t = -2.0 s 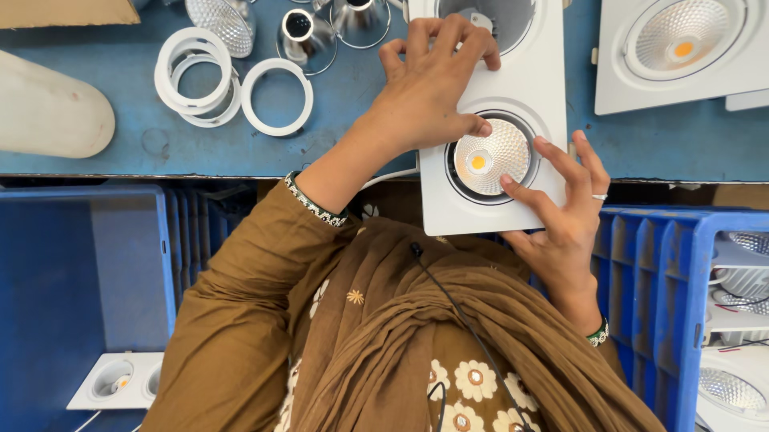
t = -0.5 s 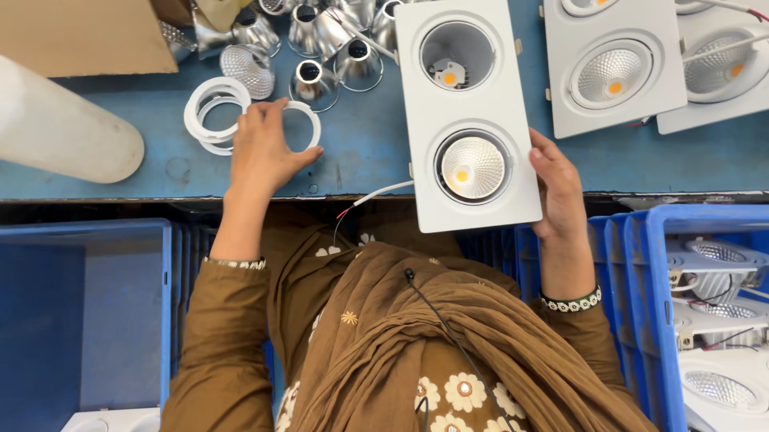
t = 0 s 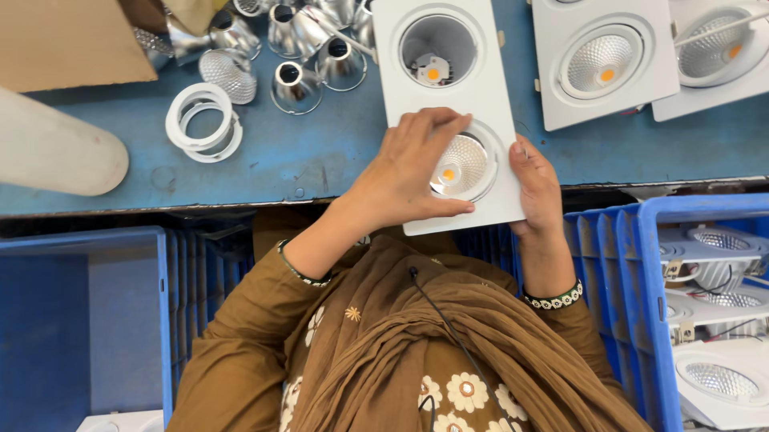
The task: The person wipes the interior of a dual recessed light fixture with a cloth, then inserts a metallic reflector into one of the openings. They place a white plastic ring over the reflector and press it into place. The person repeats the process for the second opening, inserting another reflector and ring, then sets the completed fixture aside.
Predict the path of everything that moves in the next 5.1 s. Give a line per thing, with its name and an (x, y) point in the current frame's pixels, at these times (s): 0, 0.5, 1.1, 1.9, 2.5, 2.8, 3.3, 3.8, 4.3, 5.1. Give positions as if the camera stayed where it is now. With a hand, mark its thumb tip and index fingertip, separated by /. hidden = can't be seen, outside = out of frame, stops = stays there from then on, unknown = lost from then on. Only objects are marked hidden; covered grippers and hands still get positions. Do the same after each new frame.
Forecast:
left hand: (466, 212)/(464, 114) (471, 206)/(467, 116) (488, 210)/(462, 112) (471, 212)/(458, 118) (477, 210)/(481, 131) (422, 145)/(390, 86) (404, 151)/(413, 138) (405, 153)/(415, 141) (402, 153)/(412, 137) (399, 151)/(410, 138)
right hand: (519, 143)/(493, 132) (518, 139)/(492, 131) (520, 137)/(491, 129) (513, 139)/(489, 132) (514, 140)/(491, 131) (511, 144)/(491, 133) (422, 168)/(451, 61) (406, 165)/(445, 33) (399, 169)/(449, 55) (397, 147)/(453, 5)

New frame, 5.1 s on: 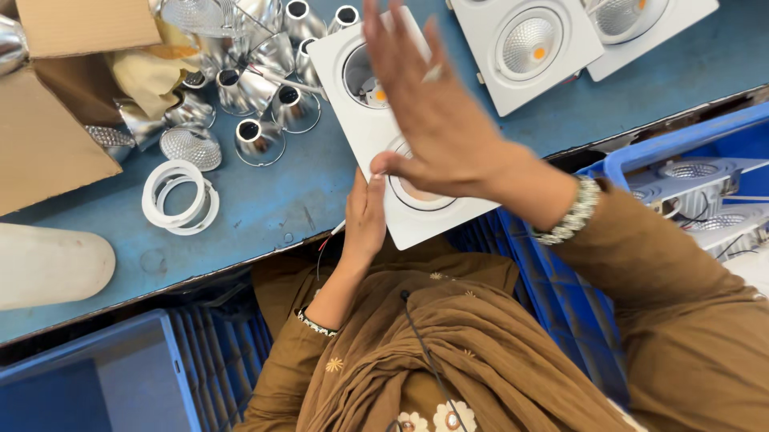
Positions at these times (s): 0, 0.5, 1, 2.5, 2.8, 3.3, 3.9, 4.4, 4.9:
white dual recessed light fixture: (402, 126) (398, 123) (398, 119) (400, 122) (400, 130) (399, 126) (418, 119) stops
white plastic ring: (423, 172) (420, 170) (421, 168) (423, 170) (423, 178) (422, 178) (440, 165) stops
metallic cone reflector: (423, 174) (420, 170) (419, 168) (420, 168) (422, 171) (424, 177) (440, 165) stops
left hand: (375, 171)/(382, 157) (370, 172)/(380, 162) (373, 170)/(380, 159) (368, 157)/(386, 155) (364, 161)/(383, 163) (369, 164)/(387, 159) (220, 191)/(193, 174) (187, 189)/(152, 169) (228, 194)/(198, 158)
right hand: (371, 168)/(383, 35) (370, 181)/(393, 27) (368, 181)/(373, 46) (380, 178)/(391, 63) (366, 198)/(363, 101) (389, 181)/(382, 109) (476, 131)/(462, 114) stops

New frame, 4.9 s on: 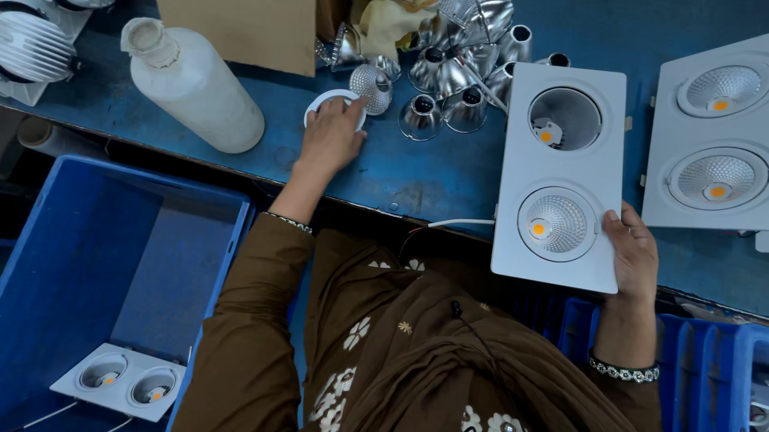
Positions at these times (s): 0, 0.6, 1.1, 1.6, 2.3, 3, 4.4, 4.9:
white dual recessed light fixture: (560, 174) (568, 173) (569, 171) (573, 173) (546, 165) (552, 163) (556, 170) (561, 172)
white plastic ring: (556, 223) (565, 223) (567, 222) (571, 224) (541, 218) (546, 217) (551, 222) (557, 223)
white plastic ring: (334, 114) (332, 116) (333, 118) (341, 103) (512, 194) (539, 199) (432, 155) (398, 160)
metallic cone reflector: (556, 223) (565, 223) (567, 222) (571, 224) (541, 218) (546, 217) (551, 222) (557, 223)
left hand: (365, 139)/(366, 97) (367, 138)/(362, 107) (314, 153)/(328, 129) (331, 126)/(332, 116) (497, 219)/(499, 206) (518, 229)/(526, 215) (420, 163)/(430, 145) (417, 181)/(422, 161)
right hand: (611, 212)/(601, 195) (618, 214)/(608, 198) (618, 212)/(609, 196) (624, 215)/(613, 201) (584, 190)/(591, 168) (574, 206)/(581, 199) (596, 210)/(630, 180) (596, 211)/(619, 177)

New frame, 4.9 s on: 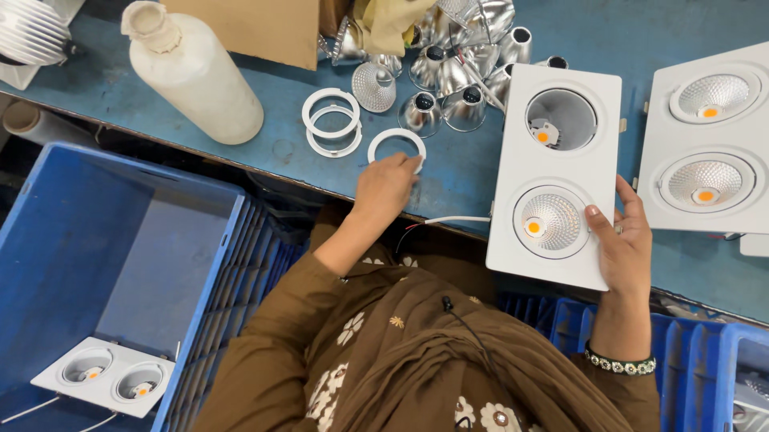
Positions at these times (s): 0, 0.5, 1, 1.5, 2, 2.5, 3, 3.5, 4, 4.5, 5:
white dual recessed light fixture: (555, 172) (555, 173) (556, 180) (541, 197) (542, 198) (543, 198) (541, 201) stops
white plastic ring: (550, 221) (548, 223) (551, 231) (537, 252) (536, 254) (537, 254) (535, 257) stops
metallic cone reflector: (550, 221) (548, 223) (551, 231) (537, 252) (536, 254) (537, 254) (535, 257) stops
metallic cone reflector: (374, 86) (378, 87) (415, 73) (540, 146) (538, 151) stops
left hand: (416, 176)/(421, 156) (385, 116)/(387, 60) (432, 101)/(420, 33) (530, 179)/(560, 121) (529, 171)/(562, 126) (514, 164)/(569, 145) (521, 174)/(577, 146) (530, 168)/(569, 141) (517, 167)/(568, 151) (517, 166)/(569, 156) (516, 163)/(556, 155)
right hand: (589, 209)/(610, 177) (595, 204)/(598, 182) (598, 209)/(599, 184) (582, 230)/(589, 200) (580, 230)/(588, 204) (582, 230)/(588, 204) (578, 233)/(585, 205) (578, 234)/(585, 206) (578, 232)/(585, 203) (580, 233)/(590, 205) (574, 233)/(581, 202)

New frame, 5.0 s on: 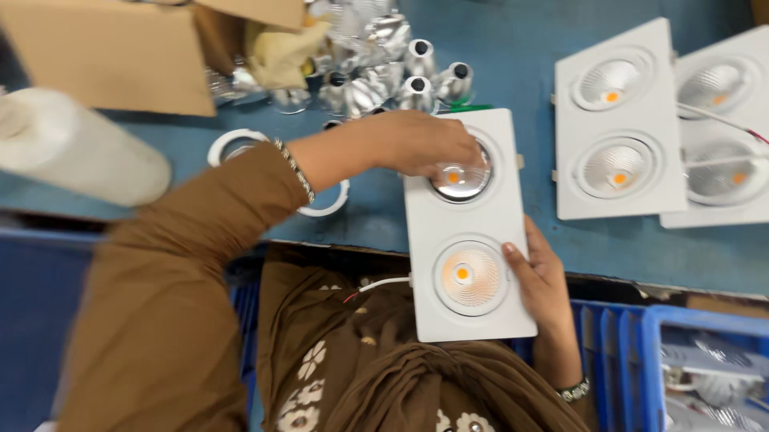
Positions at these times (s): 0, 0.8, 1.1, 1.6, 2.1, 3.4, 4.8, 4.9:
white plastic ring: (320, 192) (322, 186) (465, 169) (477, 161) (474, 155) (464, 158) (461, 162) (459, 163)
left hand: (436, 185)/(475, 170) (329, 225)/(343, 155) (457, 218)/(474, 136) (480, 200)/(493, 119) (482, 194)/(494, 113) (461, 203)/(481, 128) (548, 176)/(529, 97) (535, 187)/(515, 115)

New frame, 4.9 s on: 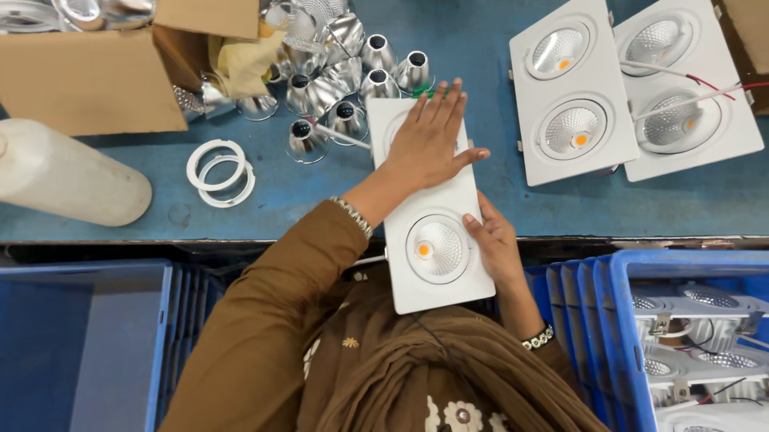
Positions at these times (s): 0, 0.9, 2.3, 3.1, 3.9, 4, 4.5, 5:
white dual recessed light fixture: (429, 200) (439, 203) (492, 119) (487, 113) (487, 113) (487, 113) (487, 113) (505, 123)
white dual recessed light fixture: (570, 89) (570, 89) (570, 89) outside outside stops
white dual recessed light fixture: (673, 82) (673, 82) (673, 82) (673, 82) (692, 66) (687, 55) (692, 33) (692, 33)
white plastic ring: (436, 248) (445, 252) (489, 157) (483, 152) (483, 152) (483, 152) (483, 152) (507, 165)
white plastic ring: (421, 145) (434, 149) (485, 71) (481, 63) (481, 63) (481, 63) (481, 63) (495, 80)
metallic cone reflector: (436, 248) (445, 252) (489, 157) (483, 152) (483, 152) (483, 152) (483, 152) (507, 165)
metallic cone reflector: hidden (434, 149) (485, 71) (481, 63) (481, 63) (481, 63) (481, 63) (495, 80)
left hand: (489, 156)/(463, 92) (411, 131)/(409, 115) (368, 207)/(371, 198) (374, 199)/(372, 193) (372, 206)/(372, 201) (375, 205)/(371, 200) (382, 218)/(378, 214) (384, 229)/(381, 225)
right hand: (464, 217)/(465, 188) (471, 219)/(471, 193) (537, 115)/(555, 94) (542, 72)/(613, 32) (656, 108)/(718, 165) (662, 93)/(728, 152) (624, 134)/(621, 102) (536, 174)/(557, 171)

